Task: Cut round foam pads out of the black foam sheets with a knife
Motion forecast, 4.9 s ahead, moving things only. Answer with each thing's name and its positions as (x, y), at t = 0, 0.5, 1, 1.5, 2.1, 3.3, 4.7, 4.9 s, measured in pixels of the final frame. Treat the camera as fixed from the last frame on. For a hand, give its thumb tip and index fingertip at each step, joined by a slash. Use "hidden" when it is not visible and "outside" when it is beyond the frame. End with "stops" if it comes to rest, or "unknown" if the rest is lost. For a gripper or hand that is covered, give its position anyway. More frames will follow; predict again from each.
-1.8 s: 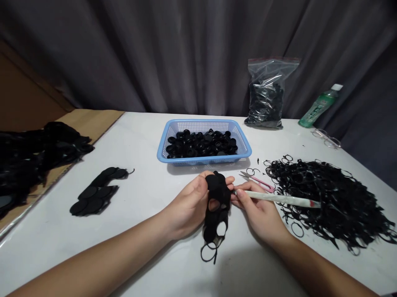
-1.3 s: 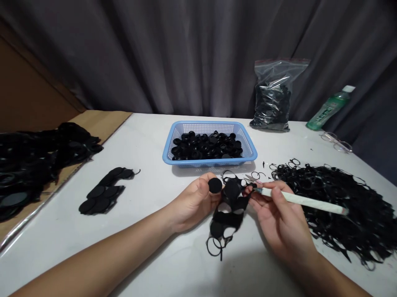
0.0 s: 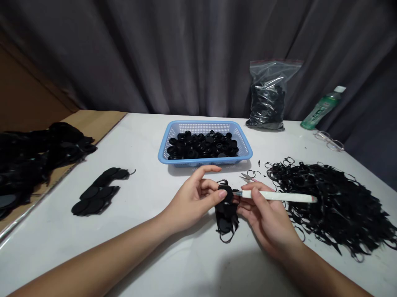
white-handled knife: (275, 196) (293, 213) (284, 209) (285, 202) (285, 201) (273, 197) (289, 198) (288, 197)
round black foam pad: (225, 194) (226, 197) (226, 211) (215, 185) hidden hidden hidden hidden
left hand: (226, 190)/(221, 172) (230, 198)/(221, 176) (230, 211)/(234, 212) (207, 178)/(221, 187) (202, 159)/(195, 145) (226, 190)/(213, 183) (213, 173)/(214, 165) (215, 181)/(216, 162)
right hand: (252, 186)/(245, 190) (244, 195)/(239, 197) (242, 191)/(237, 195) (245, 189)/(241, 194) (246, 193)/(243, 196) (244, 189)/(239, 195) (244, 187)/(243, 192) (243, 188)/(242, 192)

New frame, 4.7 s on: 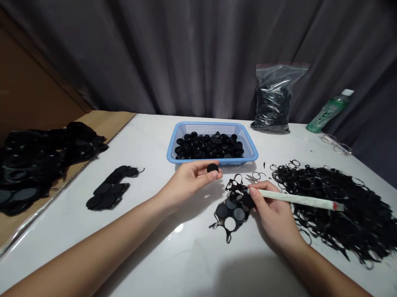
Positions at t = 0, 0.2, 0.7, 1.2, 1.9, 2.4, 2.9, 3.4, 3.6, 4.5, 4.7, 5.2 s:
white-handled knife: (295, 199) (295, 198) (291, 201) (285, 196) (289, 195) (297, 207) (288, 213) (292, 200) (296, 194) (284, 210) (268, 194) (262, 184)
perforated black foam sheet: (233, 210) (233, 209) (231, 210) (233, 206) (228, 198) (231, 201) (236, 209) (239, 195) (237, 192) (227, 210) (238, 197) (238, 197)
round black foam pad: hidden hidden hidden (240, 200) (233, 191) (231, 196) (234, 205) (217, 180) (215, 184) (214, 187) (214, 192) (215, 197)
left hand: (221, 172)/(220, 165) (223, 179)/(222, 162) (197, 152)/(201, 144) (239, 204)/(231, 168) (233, 193)/(225, 165) (235, 200)/(230, 170) (239, 212)/(237, 209) (211, 177)/(222, 185) (211, 188)/(215, 187) (205, 191)/(211, 189) (206, 196)/(212, 192) (222, 207)/(215, 196)
right hand: (250, 187)/(249, 192) (250, 187)/(248, 192) (248, 191)/(246, 195) (255, 188)/(251, 193) (256, 186)/(252, 190) (250, 195)/(246, 197) (250, 191)/(244, 192) (250, 188)/(248, 192) (260, 181)/(257, 186) (245, 207)/(241, 214) (264, 184)/(257, 187) (263, 187)/(270, 193)

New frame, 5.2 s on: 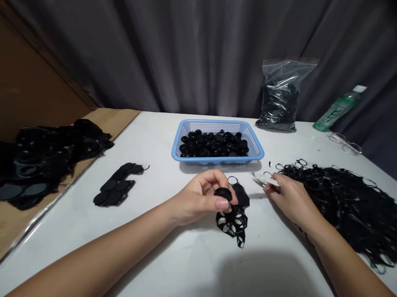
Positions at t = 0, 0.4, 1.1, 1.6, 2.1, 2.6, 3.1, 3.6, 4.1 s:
white-handled knife: (268, 183) (335, 175) (320, 183) (306, 204) (292, 216) (263, 229) (261, 228) (260, 224) (293, 158)
pink thread snips: (265, 185) (278, 195) (268, 199) (268, 212) (267, 216) (264, 214) (270, 201) (275, 189) (280, 179)
round black foam pad: (223, 195) (234, 201) (237, 204) (245, 209) stops
left hand: (231, 205)/(223, 194) (243, 216)/(236, 200) (247, 215)/(239, 207) (255, 220)/(243, 211) (256, 228)/(245, 217) (253, 222)/(244, 214) (254, 223)/(243, 215) (253, 226)/(243, 216) (254, 228)/(241, 212)
right hand: (269, 185)/(276, 192) (276, 180)/(291, 194) (269, 211)/(272, 204) (256, 227)/(264, 225) (255, 230)/(263, 232) (253, 233)/(263, 233) (252, 233)/(263, 233) (252, 230)/(265, 231) (279, 177)/(277, 190)

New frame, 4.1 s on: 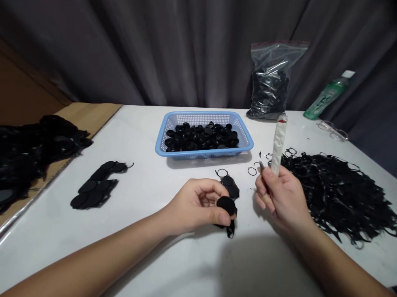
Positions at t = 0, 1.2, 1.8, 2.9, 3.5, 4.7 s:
white-handled knife: (278, 148) (239, 174) (237, 177) (278, 178) (283, 178) (283, 181)
perforated black foam sheet: (230, 195) (230, 195) (222, 204) (219, 207) (221, 203) (220, 208)
pink thread snips: (262, 171) hidden hidden (245, 175) stops
round black foam pad: hidden hidden hidden (224, 189) (226, 190) (211, 172)
left hand: (235, 223)/(226, 208) (178, 134)/(177, 133) (225, 184)/(223, 181) (225, 187)/(218, 170) (226, 192)/(219, 175) (213, 170)/(214, 175)
right hand: (264, 169)/(264, 181) (240, 181)/(246, 187) (247, 183)/(241, 181) (248, 178)/(250, 188) (245, 182)/(250, 192) (243, 176)/(241, 184)

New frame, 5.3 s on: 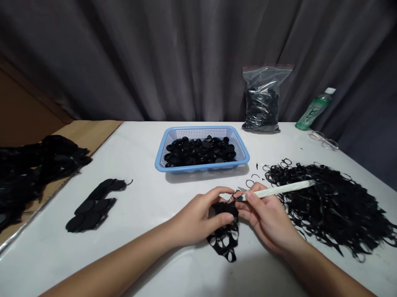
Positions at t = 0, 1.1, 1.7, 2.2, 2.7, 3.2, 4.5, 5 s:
white-handled knife: (275, 191) (290, 210) (277, 211) (296, 212) (299, 213) (296, 214) (272, 191) (282, 196)
perforated black foam sheet: (225, 229) (224, 224) (223, 225) (225, 220) (226, 216) stops
round black foam pad: hidden hidden (213, 202) (202, 187) (212, 181) hidden hidden hidden
left hand: (233, 217)/(236, 196) (232, 206)/(224, 211) (216, 186)/(223, 207) (213, 182)/(215, 174) (199, 173)/(208, 164) (177, 159)/(198, 153) (228, 197)/(223, 187) (230, 204)/(222, 189)
right hand: (248, 191)/(251, 201) (241, 202)/(239, 208) (243, 195)/(239, 198) (250, 194)/(248, 201) (249, 196)/(247, 203) (246, 200)/(245, 206) (244, 193)/(248, 203) (241, 196)/(246, 206)

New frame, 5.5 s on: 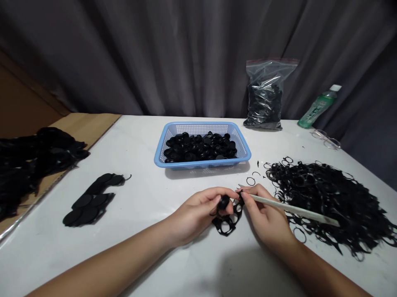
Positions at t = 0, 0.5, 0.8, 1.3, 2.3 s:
white-handled knife: (288, 208) (317, 204) (329, 202) (323, 195) (328, 186)
perforated black foam sheet: (229, 217) (231, 206) (242, 202) (247, 210) (254, 216)
round black foam pad: (224, 202) (215, 191) (214, 190) (216, 195) (213, 188)
left hand: (222, 193)/(233, 197) (215, 182)/(220, 180) (216, 183)/(221, 181) (230, 203)/(220, 193) (188, 166)/(222, 177)
right hand: (244, 194)/(240, 198) (260, 185)/(258, 192) (278, 179)/(278, 186) (286, 185)/(287, 194) (289, 177)/(291, 183)

